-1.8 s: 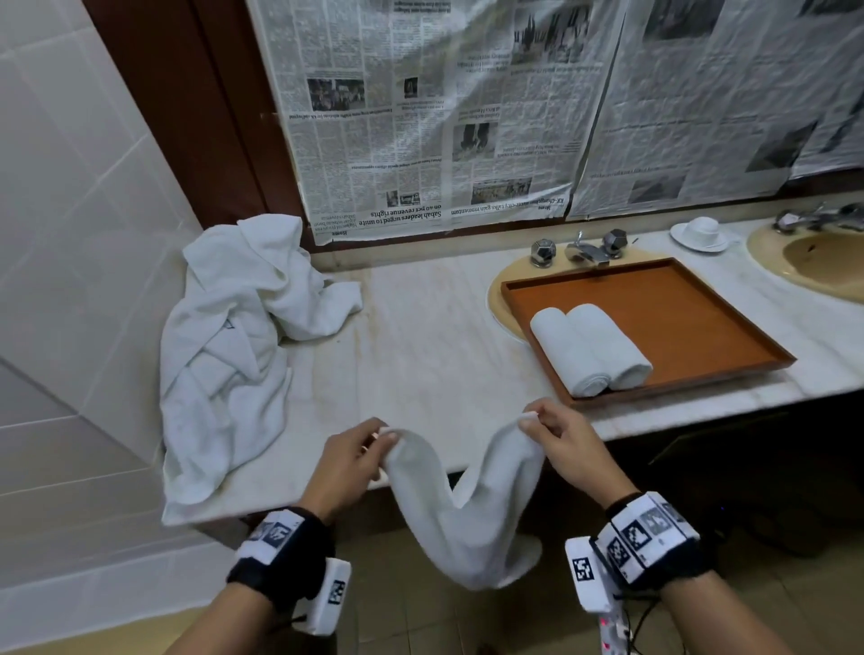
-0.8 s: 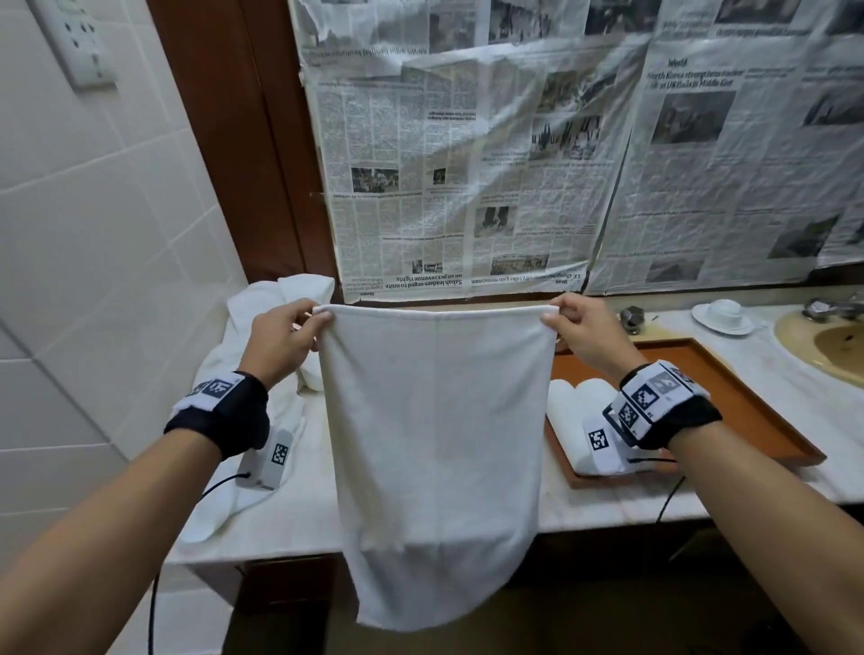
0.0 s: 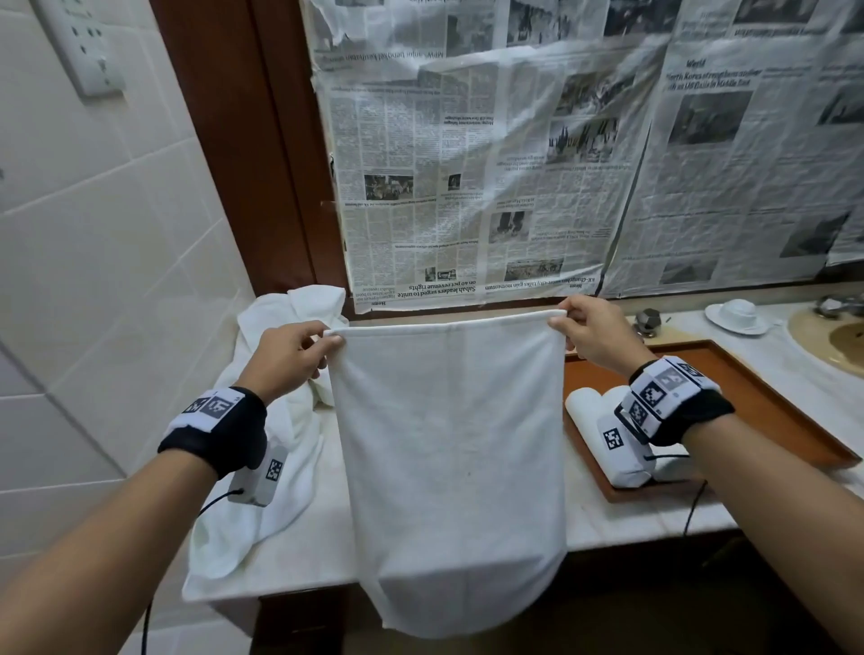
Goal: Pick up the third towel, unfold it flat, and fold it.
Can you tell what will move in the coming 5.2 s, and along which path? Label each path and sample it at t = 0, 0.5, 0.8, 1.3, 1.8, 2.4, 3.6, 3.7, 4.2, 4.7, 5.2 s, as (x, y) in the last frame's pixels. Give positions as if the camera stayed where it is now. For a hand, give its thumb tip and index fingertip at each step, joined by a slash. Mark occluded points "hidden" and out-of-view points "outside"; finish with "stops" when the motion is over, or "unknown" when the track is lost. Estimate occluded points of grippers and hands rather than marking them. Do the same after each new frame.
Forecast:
white hand towel: (452, 473) (454, 439) (457, 429) (452, 423) (451, 425) (447, 427) (446, 427) (446, 427) (448, 424) (449, 417) (451, 415)
left hand: (339, 337)/(332, 353) (360, 316)/(360, 327) (374, 323)/(374, 328) (378, 342)/(382, 349) (376, 343)/(380, 338) (355, 368)/(353, 362) (357, 370)/(352, 366) (354, 369)/(349, 368) (345, 370)/(343, 364) (396, 358)/(388, 354) (414, 362)/(405, 352)
right hand: (552, 319)/(557, 326) (523, 304)/(526, 310) (513, 317)/(513, 319) (495, 335)/(495, 337) (484, 338)/(491, 330) (456, 382)/(461, 362) (461, 384)/(466, 363) (460, 384)/(465, 363) (461, 384)/(466, 363) (474, 376)/(480, 357) (470, 359)/(477, 345)

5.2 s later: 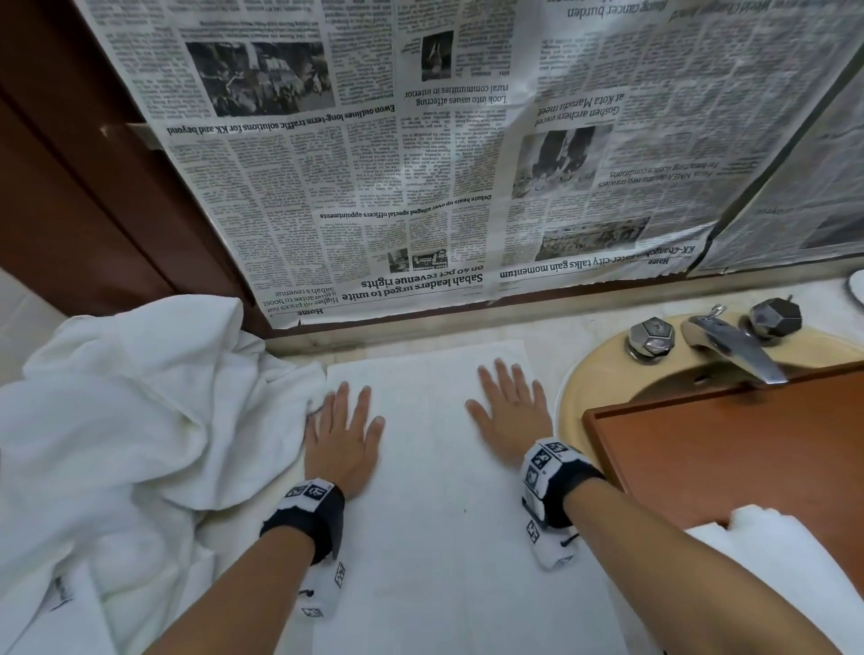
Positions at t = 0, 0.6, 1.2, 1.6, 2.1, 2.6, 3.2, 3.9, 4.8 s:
white hand towel: (443, 513) (443, 514) (437, 488) (435, 480) (446, 520) (463, 542) (390, 532) (384, 542) (432, 523)
left hand: (377, 423)/(365, 387) (385, 414)/(367, 396) (547, 396)/(524, 390) (531, 400)/(527, 403) (534, 405)/(528, 402) (522, 374)/(522, 372) (343, 416)/(347, 410) (327, 424)/(331, 425) (379, 406)/(381, 407)
right hand: (474, 402)/(484, 367) (517, 421)/(532, 397) (543, 539)/(556, 516) (554, 492)/(565, 496) (557, 479)/(561, 489) (568, 460)/(575, 470) (359, 492)/(362, 496) (353, 505)/(358, 514) (399, 487)/(401, 493)

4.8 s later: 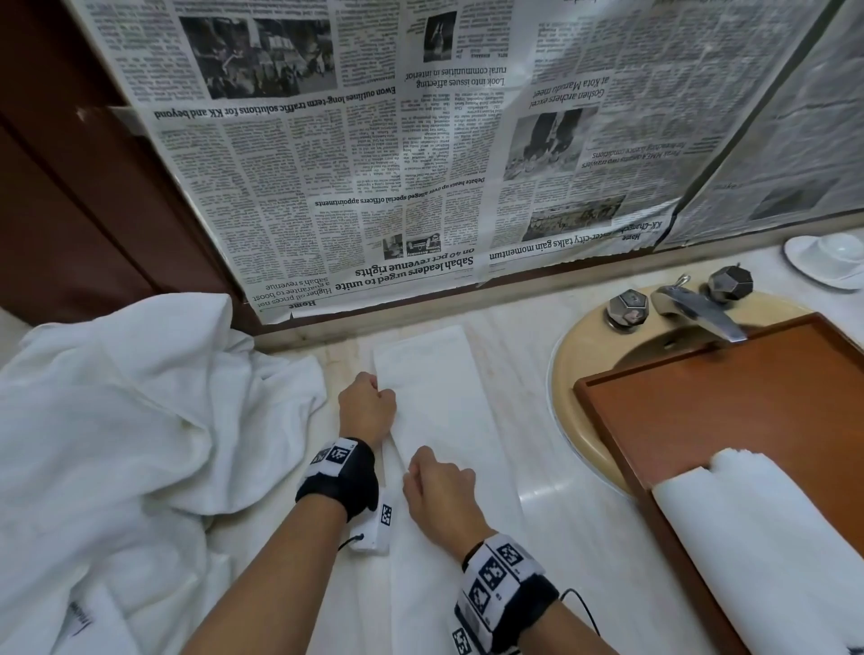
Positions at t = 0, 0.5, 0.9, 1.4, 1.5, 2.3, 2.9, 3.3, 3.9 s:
white hand towel: (445, 500) (449, 505) (452, 532) (462, 529) (460, 533) (448, 538) (446, 554) (450, 556) (441, 570)
left hand: (379, 394)/(380, 395) (382, 411)/(375, 403) (397, 459)/(393, 466) (390, 431)/(387, 440) (386, 434)/(387, 446) (392, 465)/(381, 474) (385, 478)/(382, 491) (376, 483)/(373, 491) (405, 514)/(398, 466)
right hand: (411, 470)/(414, 475) (411, 486)/(411, 463) (449, 558)/(464, 519) (477, 513)/(490, 503) (487, 540)/(499, 539) (444, 582)/(456, 552) (403, 633)/(406, 626) outside (418, 525)/(425, 472)

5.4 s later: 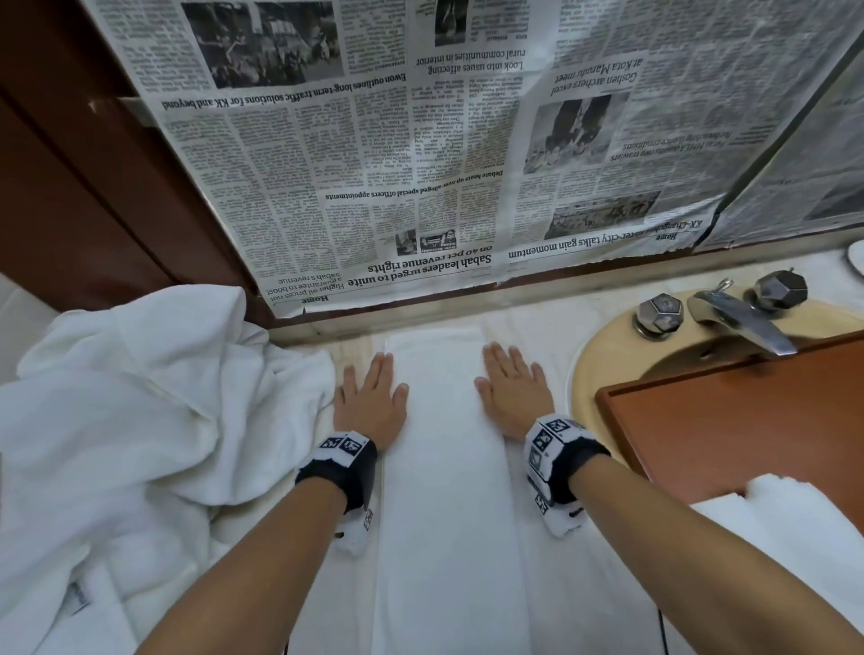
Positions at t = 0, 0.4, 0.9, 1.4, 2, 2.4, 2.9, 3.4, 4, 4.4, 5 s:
white hand towel: (445, 500) (445, 513) (466, 506) (468, 533) (477, 583) (473, 607) (468, 618) (464, 611) (452, 569) (457, 543) (456, 524)
left hand: (402, 385)/(388, 356) (411, 496)/(399, 445) (419, 429)/(398, 393) (413, 492)/(396, 494) (402, 554)/(406, 555) (394, 563)/(397, 561) (386, 599)/(387, 583) (398, 611)/(396, 615) (398, 550)/(397, 515) (409, 520)/(403, 473) (434, 460)/(414, 422)
right hand: (484, 378)/(489, 347) (484, 487)/(488, 462) (481, 404)/(478, 371) (478, 504)/(479, 483) outside outside outside (488, 623)/(487, 576) (471, 566)/(466, 525) (477, 525)/(469, 468) (483, 448)/(488, 404)

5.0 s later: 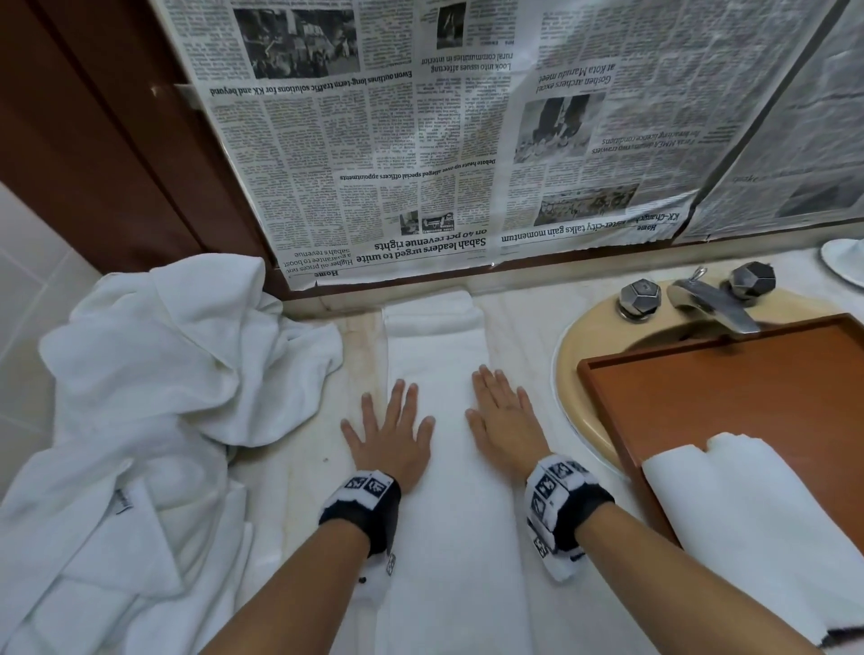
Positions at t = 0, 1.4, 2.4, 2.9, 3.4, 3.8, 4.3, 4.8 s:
white hand towel: (445, 475) (473, 504) (468, 518) (461, 523) (459, 529) (467, 533) (473, 548) (471, 545)
left hand: (428, 418)/(412, 386) (447, 564)/(430, 515) (407, 612)/(406, 598) (426, 634)/(421, 583) outside/(441, 582) outside/(442, 591) outside/(442, 590) outside/(444, 592)
right hand: (472, 408)/(478, 371) (513, 569)/(514, 552) outside outside outside outside outside outside

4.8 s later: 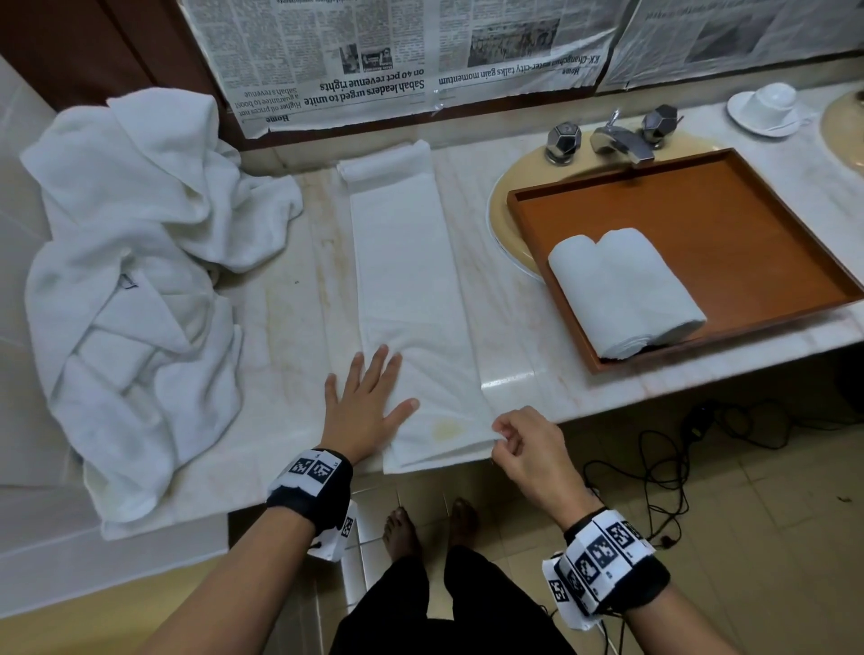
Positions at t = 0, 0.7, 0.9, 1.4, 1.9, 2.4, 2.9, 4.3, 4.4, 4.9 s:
white hand towel: (413, 311) (413, 314) (411, 312) (412, 315) (409, 315) (416, 313) (424, 295) (414, 285) stops
left hand: (415, 399)/(397, 354) (412, 427)/(395, 378) (416, 432)/(398, 383) (402, 385)/(395, 349) (377, 343)/(364, 315) (387, 295)/(377, 269) (412, 249)/(398, 225) (411, 421)/(405, 414) (417, 422)/(407, 407) (405, 386)/(402, 392)
right hand: (494, 443)/(491, 430) (480, 446)/(475, 420) (482, 450)/(474, 419) (438, 391)/(439, 357) (441, 340)/(443, 310) (451, 288)/(450, 263) (425, 236)/(425, 211) (467, 392)/(472, 395) (465, 386)/(466, 388) (462, 363)/(468, 366)

